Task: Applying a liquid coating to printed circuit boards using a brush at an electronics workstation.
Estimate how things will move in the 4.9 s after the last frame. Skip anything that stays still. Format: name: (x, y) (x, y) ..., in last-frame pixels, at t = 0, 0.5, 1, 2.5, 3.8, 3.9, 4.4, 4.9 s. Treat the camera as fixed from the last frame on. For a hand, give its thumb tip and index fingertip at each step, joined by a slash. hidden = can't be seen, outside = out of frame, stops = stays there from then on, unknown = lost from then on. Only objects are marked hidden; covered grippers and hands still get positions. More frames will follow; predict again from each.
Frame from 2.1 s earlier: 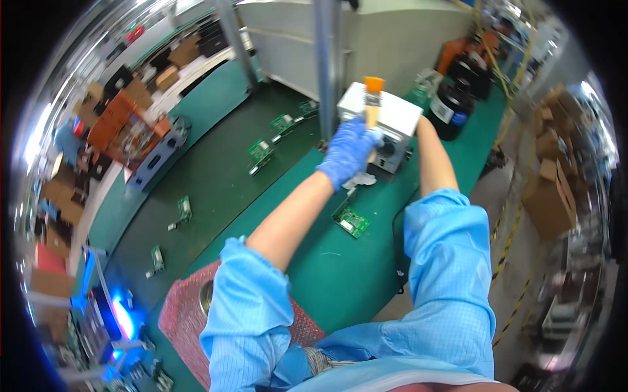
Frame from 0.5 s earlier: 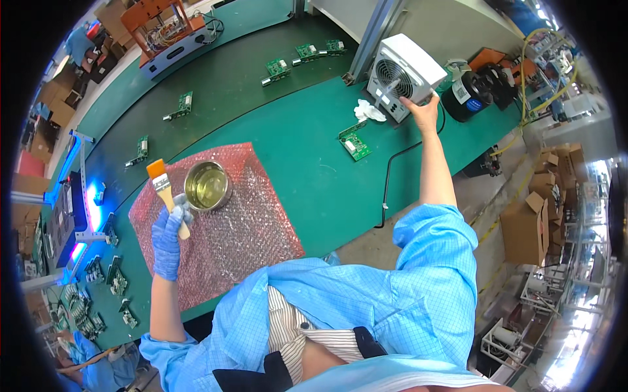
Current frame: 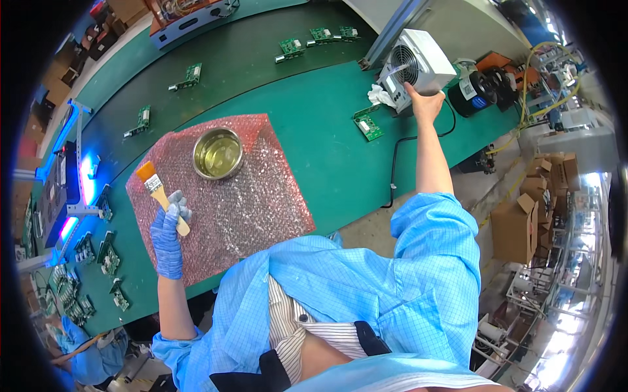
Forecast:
wooden brush with orange bristles: (158, 192) (178, 191) (197, 202) (243, 150) (214, 181) (213, 181) (222, 192) (226, 188)
green circuit board with bracket: (142, 119) (142, 119) (142, 119) (149, 180) (207, 206) (207, 206) (205, 198) (199, 198)
left hand: (173, 206)/(177, 194) (188, 203)/(200, 193) (202, 208)/(218, 193) (133, 189)/(140, 184) (181, 190)/(193, 177) (183, 190)/(193, 178) (185, 186)/(191, 176) (180, 188)/(185, 177)
right hand: (406, 85)/(437, 92) (405, 103)/(421, 104) (209, 235)/(208, 214) (252, 140)/(254, 142) (222, 175)/(219, 169) (222, 176)/(220, 170) (231, 188)/(230, 184) (233, 185)/(232, 182)

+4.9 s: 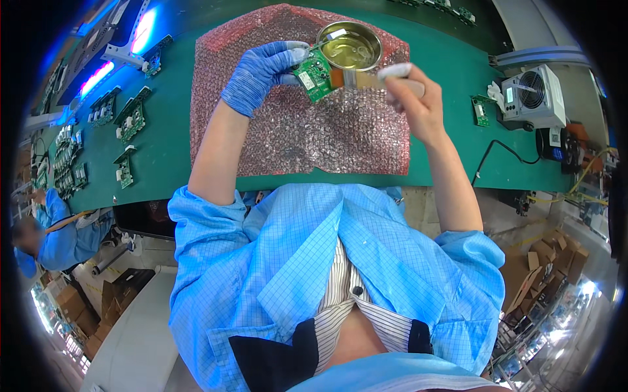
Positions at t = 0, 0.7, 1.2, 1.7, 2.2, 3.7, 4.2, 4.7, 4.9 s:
wooden brush with orange bristles: (371, 80) (365, 77) (366, 78) (394, 74) (398, 67) (416, 66) (359, 70) (359, 99) (351, 73)
green circuit board with bracket: (316, 75) (311, 53) (250, 15) (178, 18) (164, 21) (164, 21) (164, 21) hidden hidden
green circuit board with bracket: outside outside outside outside outside (247, 40) (299, 93) (293, 82) (303, 80)
left hand: (300, 54)/(304, 48) (286, 46)/(286, 39) (226, 13)/(232, 12) (192, 17)/(192, 13) outside (238, 57)/(240, 56) (298, 58)/(310, 58) (292, 55)/(300, 52) (298, 54)/(303, 51)
right hand: (386, 82)/(380, 79) (386, 77)/(380, 77) (384, 85)/(378, 82) (413, 83)/(406, 82) (419, 77)/(413, 77) (435, 66)/(431, 66) (385, 76)/(375, 67) (378, 91)/(374, 89) (370, 78)/(364, 73)

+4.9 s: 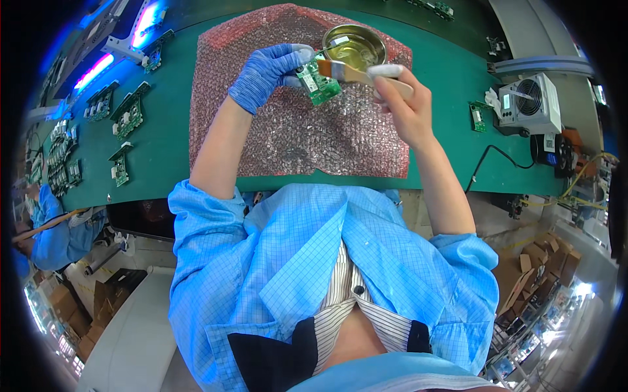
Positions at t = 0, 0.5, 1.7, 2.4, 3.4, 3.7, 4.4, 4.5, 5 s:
wooden brush with orange bristles: (359, 76) (364, 81) (347, 86) (399, 72) (394, 66) (387, 63) (407, 60) (392, 62) (368, 64)
green circuit board with bracket: (319, 81) (317, 83) (305, 32) (185, 5) stops
green circuit board with bracket: outside outside outside outside (238, 30) (222, 61) (315, 65) (321, 69) (329, 82)
left hand: (306, 55)/(309, 52) (306, 58)/(309, 54) (276, 23)/(275, 19) outside (216, 31)/(214, 23) (203, 68)/(208, 53) (292, 39)/(304, 37) (302, 38)/(312, 39) (322, 50)/(326, 46)
right hand: (378, 82)/(372, 77) (382, 83)/(375, 78) (372, 86)/(367, 86) (427, 83)/(422, 82) (411, 65)/(405, 65) (400, 58)/(395, 59) (432, 66)/(424, 62) (419, 68)/(411, 61) (390, 66)/(383, 61)

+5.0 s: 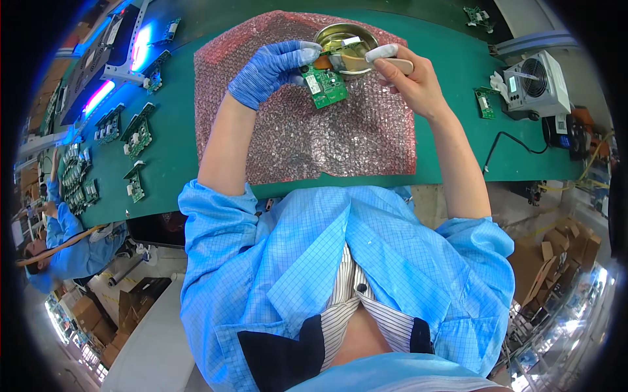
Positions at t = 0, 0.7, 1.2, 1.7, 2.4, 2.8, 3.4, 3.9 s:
wooden brush with orange bristles: (357, 64) (348, 73) (365, 78) (365, 71) (386, 75) (398, 78) (347, 65) (237, 67)
green circuit board with bracket: (325, 85) (324, 77) (319, 73) (315, 53) (250, 9) (197, 11) stops
left hand: (310, 54)/(317, 50) (310, 53)/(312, 46) (303, 51)/(308, 44) (293, 44)/(292, 37) (227, 9)/(225, 12) (218, 21)/(215, 21) (347, 71)/(363, 74) (243, 67)/(266, 70)
right hand: (379, 63)/(373, 58) (364, 77)/(360, 71) (386, 75)/(378, 74) (387, 70)/(381, 70) (416, 84)/(410, 78) (427, 86)/(422, 83) (370, 82)/(366, 66) (498, 69)/(524, 67)

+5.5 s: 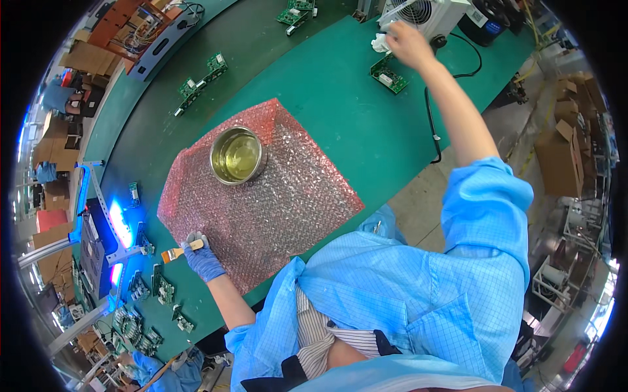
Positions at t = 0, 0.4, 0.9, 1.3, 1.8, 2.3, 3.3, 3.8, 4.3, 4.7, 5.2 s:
wooden brush with orange bristles: (182, 251) (182, 251) (182, 251) (182, 252) (182, 250) (182, 249) (179, 250) (177, 250) (150, 258) (208, 223) (196, 183)
green circuit board with bracket: (390, 78) (390, 78) (390, 78) (390, 78) (397, 82) (397, 97) (495, 76) (491, 77) stops
left hand: (182, 245)/(191, 235) (184, 244)/(192, 236) (184, 245)/(192, 237) (184, 245)/(192, 236) (184, 244)/(192, 235) (183, 243)/(192, 234) (180, 243)/(187, 235) (178, 243)/(185, 235) (151, 258)/(151, 244) (209, 218)/(221, 196) (187, 195)/(213, 173)
right hand: (392, 29)/(397, 21) (374, 52)/(390, 52) (401, 57)/(398, 54) (400, 60)/(400, 56) (413, 73)/(401, 58) (408, 78)/(408, 73) (493, 83)/(490, 86) (485, 87)/(485, 82) (370, 121)/(368, 113) (230, 244)/(224, 219) (215, 188)/(209, 178)

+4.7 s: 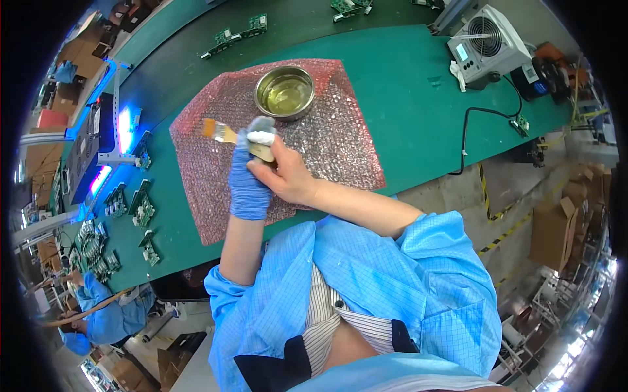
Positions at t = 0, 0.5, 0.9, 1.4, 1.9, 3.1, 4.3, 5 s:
wooden brush with orange bristles: (235, 138) (250, 89) (319, 61) (335, 62) (320, 80) (333, 78) (275, 122) (299, 128)
green circuit board with bracket: (224, 39) (224, 39) (224, 39) (211, 41) (195, 60) (244, 145) (265, 139) (260, 137)
left hand: (238, 135)/(258, 120) (226, 104)/(259, 97) (194, 50)/(203, 50) (226, 42)/(223, 43) (189, 68)/(189, 72) (215, 131)/(228, 127) (243, 120)/(248, 115) (242, 121)/(245, 114)
right hand: (253, 166)/(257, 138) (269, 100)/(263, 92) (331, 70)/(329, 65) (353, 69)/(349, 66) (339, 78)/(331, 77) (347, 72)/(343, 72) (285, 123)/(278, 117) (307, 122)/(303, 119)

